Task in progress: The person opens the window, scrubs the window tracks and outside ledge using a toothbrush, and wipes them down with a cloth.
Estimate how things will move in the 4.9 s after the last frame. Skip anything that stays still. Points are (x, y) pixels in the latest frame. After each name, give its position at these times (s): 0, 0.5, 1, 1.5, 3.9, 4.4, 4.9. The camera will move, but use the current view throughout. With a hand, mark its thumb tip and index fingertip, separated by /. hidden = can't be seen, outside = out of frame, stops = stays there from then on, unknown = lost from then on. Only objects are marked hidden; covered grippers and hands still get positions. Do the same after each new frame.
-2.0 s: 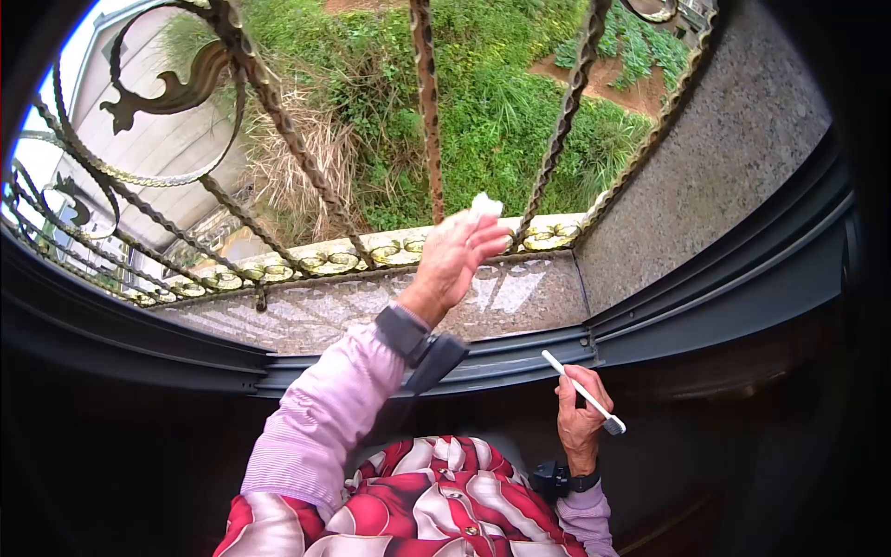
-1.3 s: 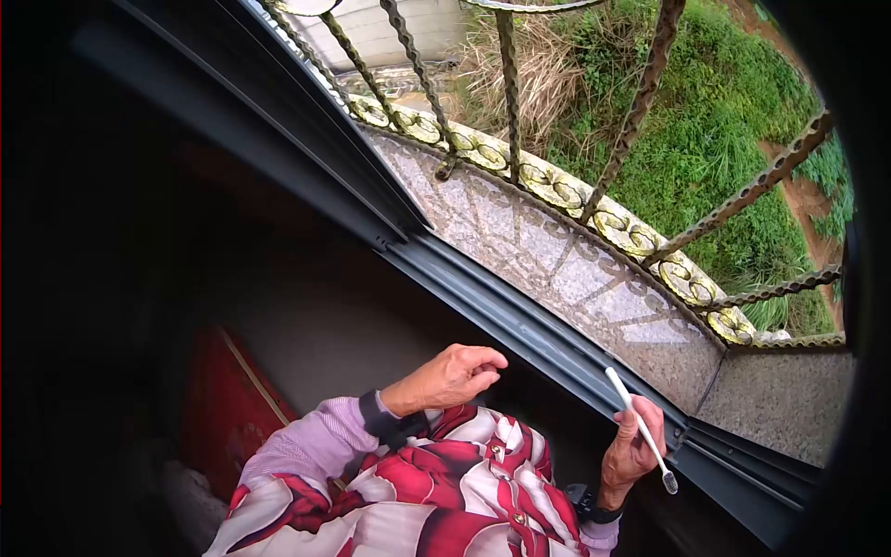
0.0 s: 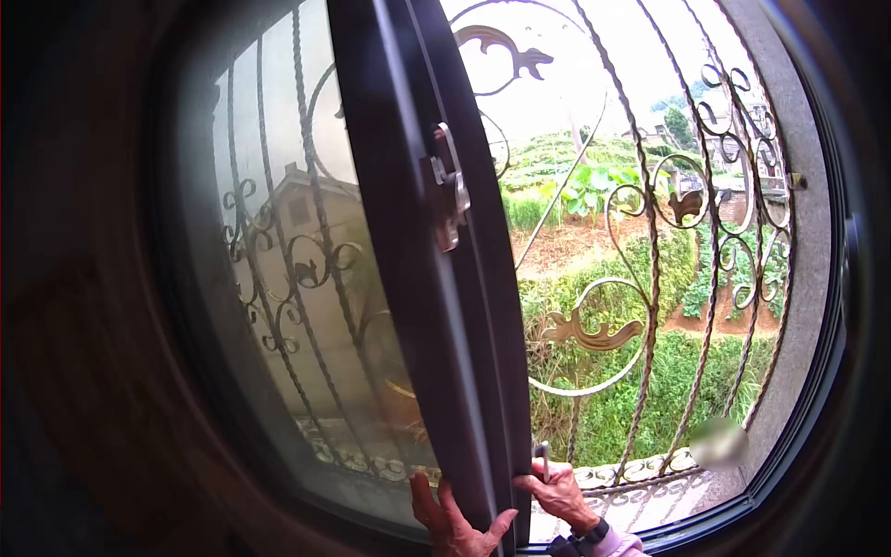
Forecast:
white toothbrush: (544, 466) (576, 466) (529, 466) (605, 493) hidden hidden hidden
sliding glass window sash with latch: (334, 265) (317, 273) (333, 299) (395, 353) (418, 315) stops
dark-framed sliding glass window sash: (348, 265) (401, 283) (414, 303) (414, 303) hidden hidden hidden
left hand: (507, 513)/(446, 480) (497, 508)/(460, 484) (521, 507)/(474, 487) (578, 522)/(553, 497) unknown
right hand: (512, 477)/(513, 475) (550, 477)/(549, 468) (525, 469)/(522, 445) (576, 495)/(593, 453) unknown

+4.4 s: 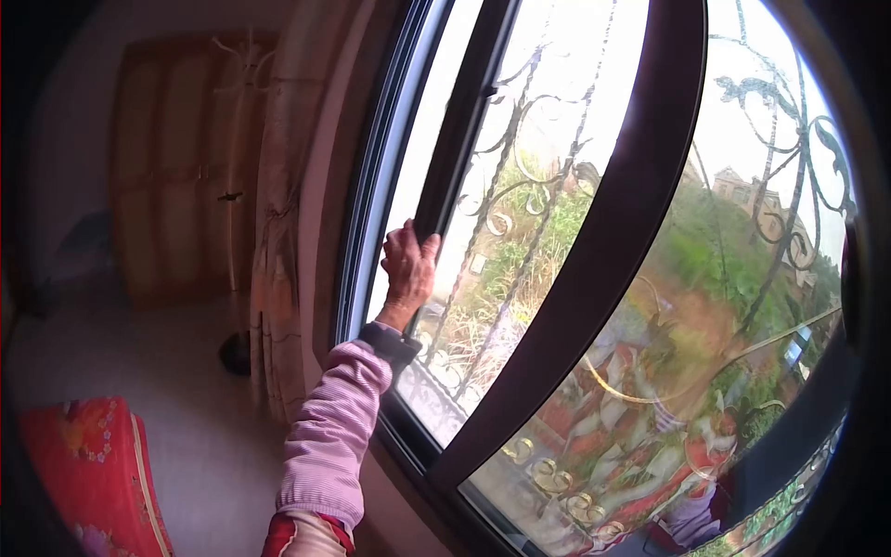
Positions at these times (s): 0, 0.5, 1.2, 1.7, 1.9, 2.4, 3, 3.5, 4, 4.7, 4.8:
sliding glass window sash with latch: (710, 334) (710, 334) (720, 441) (648, 434) (683, 481) (675, 485) (668, 494) (642, 438) stops
dark-framed sliding glass window sash: hidden hidden (663, 385) (648, 417) (642, 429) (636, 435) (668, 488) (643, 427) stops
thin-framed sliding window screen: (550, 230) (550, 230) (550, 230) (550, 230) (550, 230) (550, 230) (550, 230) (550, 230) (525, 348) (548, 390) (556, 390)

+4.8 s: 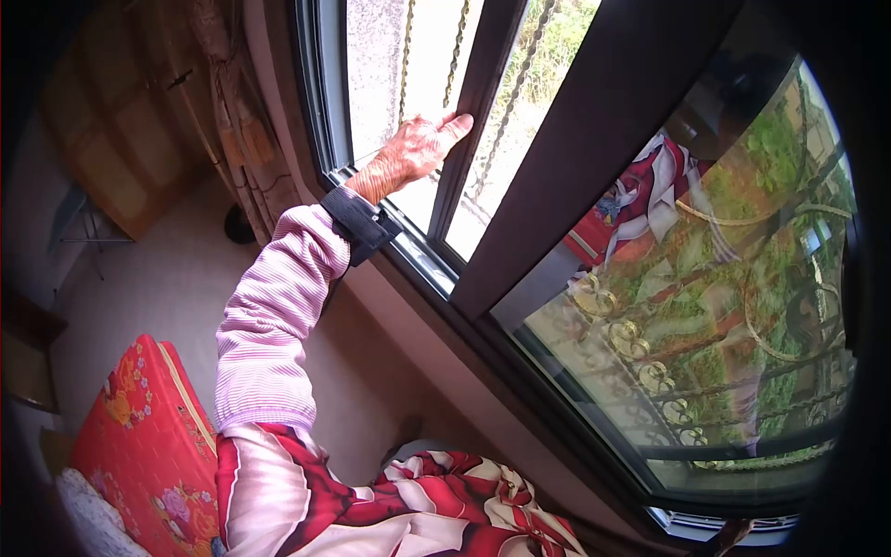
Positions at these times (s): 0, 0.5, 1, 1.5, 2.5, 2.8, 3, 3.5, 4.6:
white toothbrush: hidden hidden hidden (515, 413) (353, 175) (357, 184) (379, 193) (385, 185) (398, 219)
thin-framed sliding window screen: (601, 195) (620, 209) (457, 134) stops
left hand: (458, 131)/(462, 116) (500, 147)/(472, 123) (338, 288)/(341, 282) (386, 403)/(391, 392) (292, 277)/(298, 276) (286, 264)/(291, 263) (293, 224)/(299, 221) (330, 193)/(342, 183) (312, 206)/(318, 199)
right hand: (751, 515)/(752, 507) (742, 515)/(747, 511) (662, 537)/(668, 535) (511, 432)/(511, 421) (356, 193)/(357, 178) (356, 202)/(360, 187) (384, 210)/(382, 194) (388, 199)/(387, 187) (398, 233)/(396, 222)

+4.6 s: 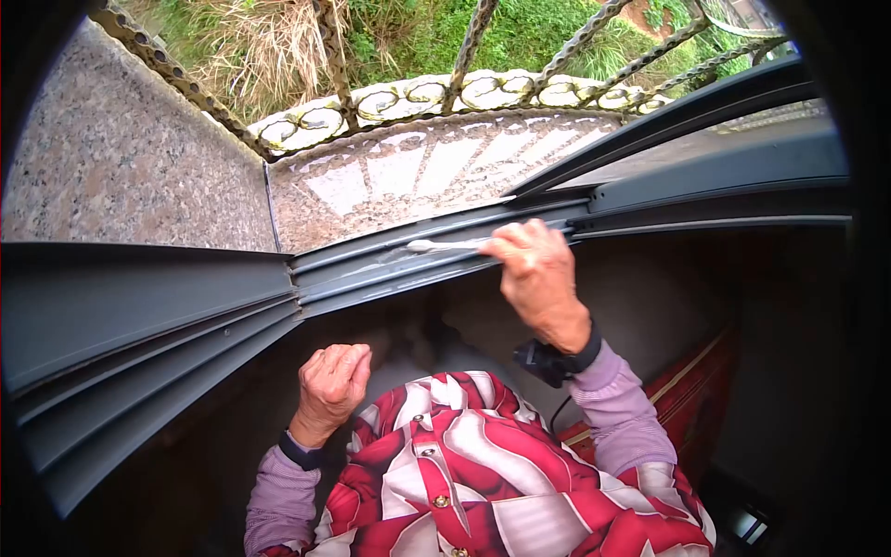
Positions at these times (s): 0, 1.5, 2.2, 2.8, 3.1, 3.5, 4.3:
white toothbrush: (473, 245) (556, 278) (557, 256) (544, 241) (589, 206) (557, 204) (500, 210)
thin-framed sliding window screen: (675, 128) (747, 123) (734, 136) stops
left hand: (364, 358)/(363, 350) (646, 161)/(650, 142) (418, 279)/(426, 263) (374, 275)/(371, 266) stops
right hand: (500, 259)/(482, 252) (578, 298)/(580, 279) (577, 276)/(577, 267) (558, 265)/(559, 255) (582, 217)/(587, 217) (573, 212)/(567, 205) (543, 223)/(519, 206)

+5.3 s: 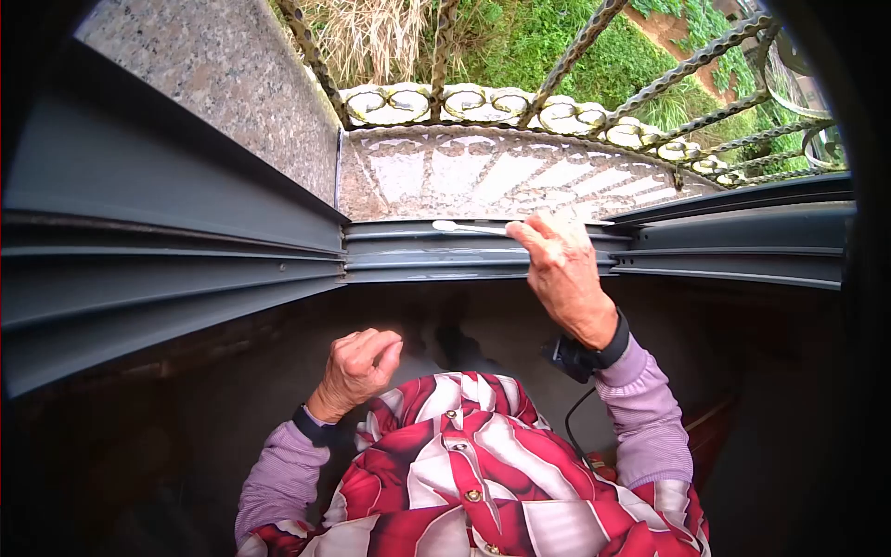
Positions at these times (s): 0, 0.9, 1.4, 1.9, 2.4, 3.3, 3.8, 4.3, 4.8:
white toothbrush: (496, 231) (447, 248) (458, 260) (471, 235) (521, 234) (624, 277) (571, 278) (567, 263) (521, 240)
left hand: (397, 347)/(396, 342) (387, 351)/(386, 348) (387, 350)/(386, 346) (397, 346)/(396, 343) (403, 339)/(404, 335) (398, 345)/(398, 341) (421, 352)/(420, 347) (421, 350)/(422, 348) (405, 354)/(404, 352)
right hand: (534, 251)/(516, 233) (494, 271)/(469, 249) (495, 281)/(474, 259) (516, 261)/(491, 236) (564, 245)/(543, 233) (634, 303)/(635, 293) (587, 308)/(590, 297) (589, 291)/(588, 281) (558, 259)/(539, 242)

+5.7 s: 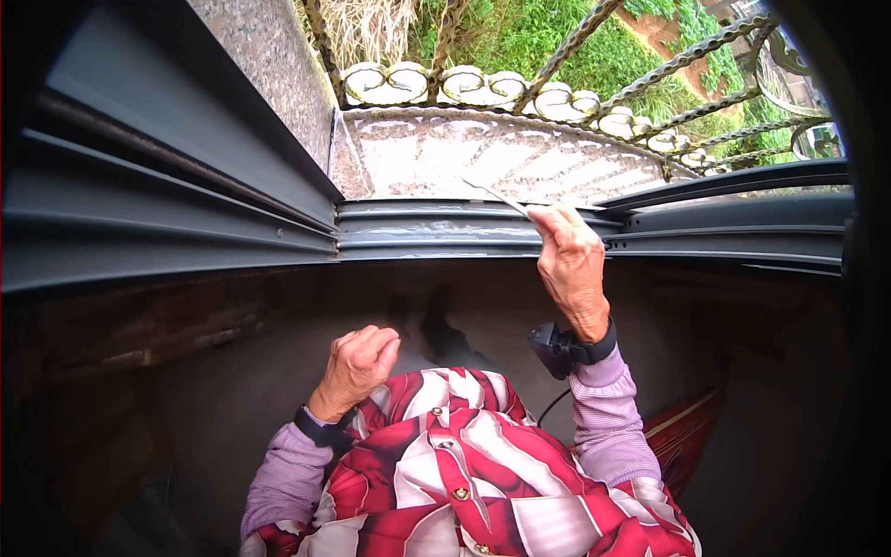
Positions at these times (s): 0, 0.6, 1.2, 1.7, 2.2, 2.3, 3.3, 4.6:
white toothbrush: (518, 207) (411, 230) (577, 195) (577, 212) (503, 279) (501, 315) (500, 438) (417, 395)
blue and white cloth: hidden hidden hidden hidden (575, 540) (575, 540) (547, 517) (525, 556)
left hand: (395, 344)/(394, 342) (401, 341)/(400, 338) (410, 334)/(412, 332) (449, 349)/(454, 345) (472, 299)/(499, 278) (490, 313)/(523, 316) (500, 451)/(494, 444) (457, 431)/(475, 441)
right hand: (538, 234)/(521, 221) (450, 253)/(433, 234) (590, 228)/(583, 204) (579, 250)/(581, 241) (495, 317)/(537, 278) (499, 350)/(555, 326) (533, 516)/(537, 521) (549, 433)/(533, 396)

